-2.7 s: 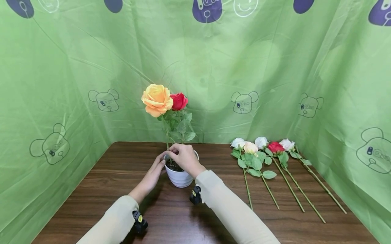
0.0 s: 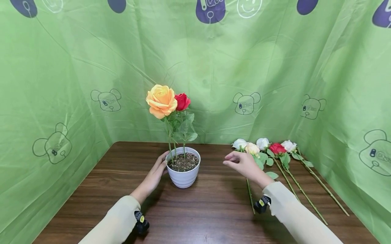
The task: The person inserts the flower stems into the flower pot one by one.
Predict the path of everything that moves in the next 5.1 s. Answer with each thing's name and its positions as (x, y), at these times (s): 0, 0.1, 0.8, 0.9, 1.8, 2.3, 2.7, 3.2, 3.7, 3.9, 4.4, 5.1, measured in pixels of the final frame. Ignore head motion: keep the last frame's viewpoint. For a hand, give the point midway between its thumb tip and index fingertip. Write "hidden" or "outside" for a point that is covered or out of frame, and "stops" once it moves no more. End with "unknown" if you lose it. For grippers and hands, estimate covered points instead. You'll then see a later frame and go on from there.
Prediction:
white rose: (240, 144) (240, 144) (240, 144) (240, 144) (234, 140) (237, 129) (234, 119) (235, 104) (226, 89) (220, 83) (210, 65) (199, 69)
right hand: (224, 162) (228, 165) (246, 181) (246, 182) (247, 183) (246, 178) (243, 172) (235, 163) (222, 153) (216, 149) (202, 137) (187, 136)

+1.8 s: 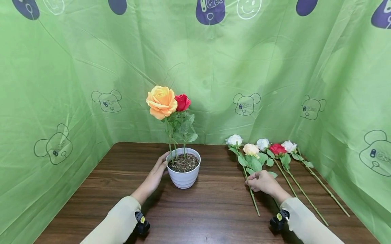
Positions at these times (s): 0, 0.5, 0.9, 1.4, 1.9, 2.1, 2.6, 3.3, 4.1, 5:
white rose: (234, 141) (237, 130) (234, 120) (235, 104) (226, 90) (220, 83) (210, 66) (198, 70) (185, 75) (177, 85)
right hand: (247, 184) (246, 178) (243, 173) (235, 163) (222, 153) (216, 149) (202, 138) (187, 136) (180, 139) (177, 147)

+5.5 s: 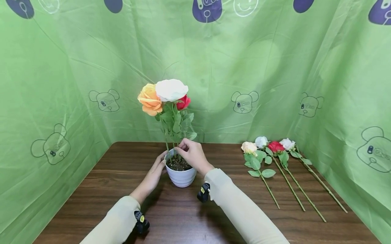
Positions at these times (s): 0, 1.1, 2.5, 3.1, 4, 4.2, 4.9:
right hand: (175, 150) (177, 152) (178, 151) (184, 150) (214, 156) (225, 158) (259, 175)

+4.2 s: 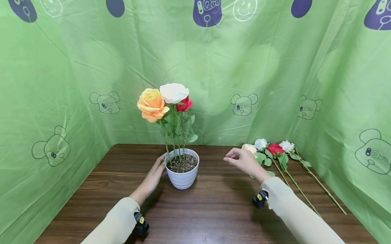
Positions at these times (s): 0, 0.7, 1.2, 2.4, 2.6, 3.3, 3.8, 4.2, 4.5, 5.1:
peach rose: (249, 148) (249, 148) (248, 150) (249, 140) (250, 133) (236, 113) (220, 100) (211, 89) (206, 82) (201, 93)
right hand: (225, 160) (259, 177) (265, 188) (263, 181) (261, 177) (244, 163) (226, 151) (212, 143) (203, 139) (192, 143)

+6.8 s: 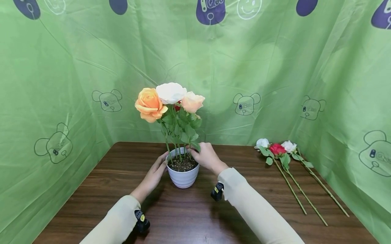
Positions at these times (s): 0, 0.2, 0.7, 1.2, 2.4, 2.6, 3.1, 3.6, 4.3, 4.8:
right hand: (187, 152) (191, 153) (189, 154) (189, 155) (187, 156) (187, 156) (189, 154) (194, 151) (219, 156) (245, 163)

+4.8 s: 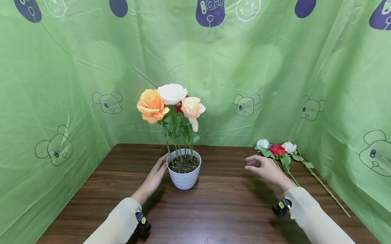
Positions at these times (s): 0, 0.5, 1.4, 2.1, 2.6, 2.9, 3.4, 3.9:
bluish-white rose: (263, 145) (263, 145) (263, 145) (263, 143) (264, 132) (271, 121) (265, 104) (248, 90)
right hand: (246, 164) (274, 172) (289, 183) (289, 183) (288, 180) (285, 173) (268, 161) (246, 152)

